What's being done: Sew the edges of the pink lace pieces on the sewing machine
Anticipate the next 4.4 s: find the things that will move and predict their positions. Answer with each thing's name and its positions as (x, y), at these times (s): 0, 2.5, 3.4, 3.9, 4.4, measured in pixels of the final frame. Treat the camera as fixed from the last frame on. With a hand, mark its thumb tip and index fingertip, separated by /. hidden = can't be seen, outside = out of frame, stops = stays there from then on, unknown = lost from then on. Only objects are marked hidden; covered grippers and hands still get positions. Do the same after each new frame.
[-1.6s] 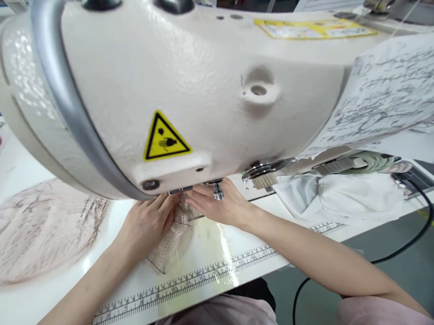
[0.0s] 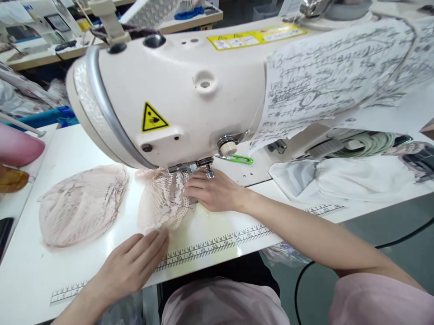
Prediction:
pink lace piece: (163, 200) (169, 194) (175, 190) stops
left hand: (153, 251)/(168, 244) (174, 198)/(182, 179) (177, 193)/(182, 178) (172, 195)/(183, 181) (172, 193)/(179, 179)

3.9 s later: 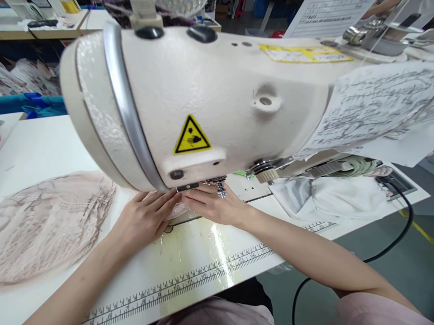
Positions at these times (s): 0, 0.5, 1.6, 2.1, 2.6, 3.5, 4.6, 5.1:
pink lace piece: (173, 204) (172, 204) (166, 197) (165, 196) (164, 196) (166, 204) (170, 214) (172, 213)
left hand: (171, 210)/(184, 194) (171, 209)/(179, 192) (176, 206)/(178, 191) (178, 205)/(177, 191) (173, 208)/(181, 202) (163, 212)/(170, 215) (173, 219)/(185, 196) (175, 218)/(184, 193)

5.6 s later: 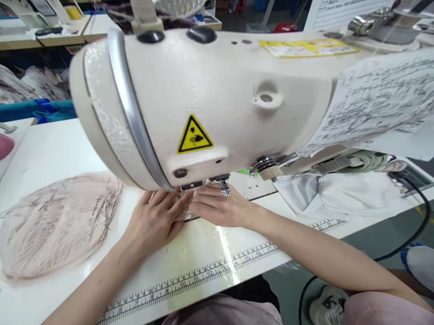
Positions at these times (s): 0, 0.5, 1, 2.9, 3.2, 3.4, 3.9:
pink lace piece: (179, 204) (180, 203) (178, 201) (157, 190) stops
left hand: (181, 212)/(190, 192) (181, 211)/(190, 192) (177, 207)/(183, 202) (178, 203)/(185, 188) (179, 205)/(187, 193) (181, 205)/(184, 190) (183, 203)/(183, 189)
right hand: (198, 201)/(195, 208) (202, 192)/(196, 195) (195, 201)/(192, 208) unknown

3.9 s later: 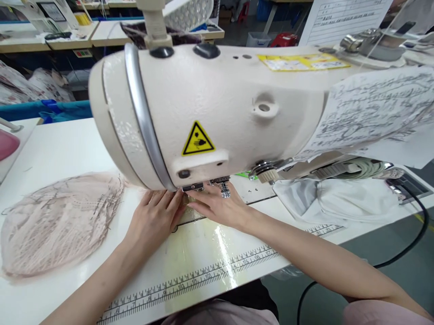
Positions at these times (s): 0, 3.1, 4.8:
pink lace piece: (61, 223) hidden (178, 237)
right hand: (190, 204)/(185, 188) (201, 186)/(201, 189) (205, 188)/(198, 193)

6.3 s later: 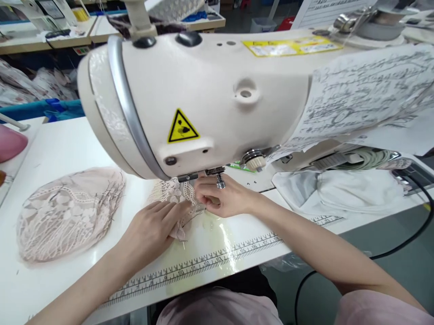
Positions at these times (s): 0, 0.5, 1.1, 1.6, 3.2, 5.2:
pink lace piece: (173, 203) (171, 205) (169, 205) (173, 202) (164, 198) (170, 194)
left hand: (175, 217)/(187, 209) (179, 212)/(185, 210) (178, 214)/(185, 208) (180, 212)/(189, 203) (173, 206)/(180, 198) (181, 207)/(188, 196)
right hand: (209, 196)/(207, 204) (197, 204)/(193, 207) (193, 208)/(189, 210) (198, 201)/(192, 203) (191, 196)/(183, 199) (202, 181)/(191, 183)

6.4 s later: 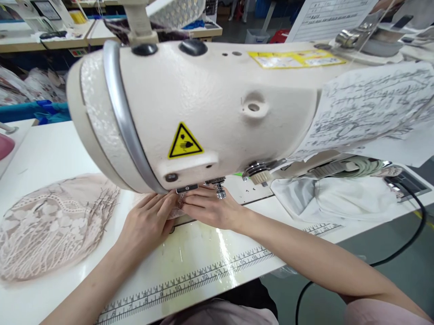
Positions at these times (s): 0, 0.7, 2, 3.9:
left hand: (173, 210)/(181, 193) (179, 211)/(184, 194) (174, 209)/(179, 206) (174, 207)/(182, 192)
right hand: (191, 201)/(187, 207) (198, 193)/(192, 199) (200, 192)/(191, 195) (192, 198)/(186, 205)

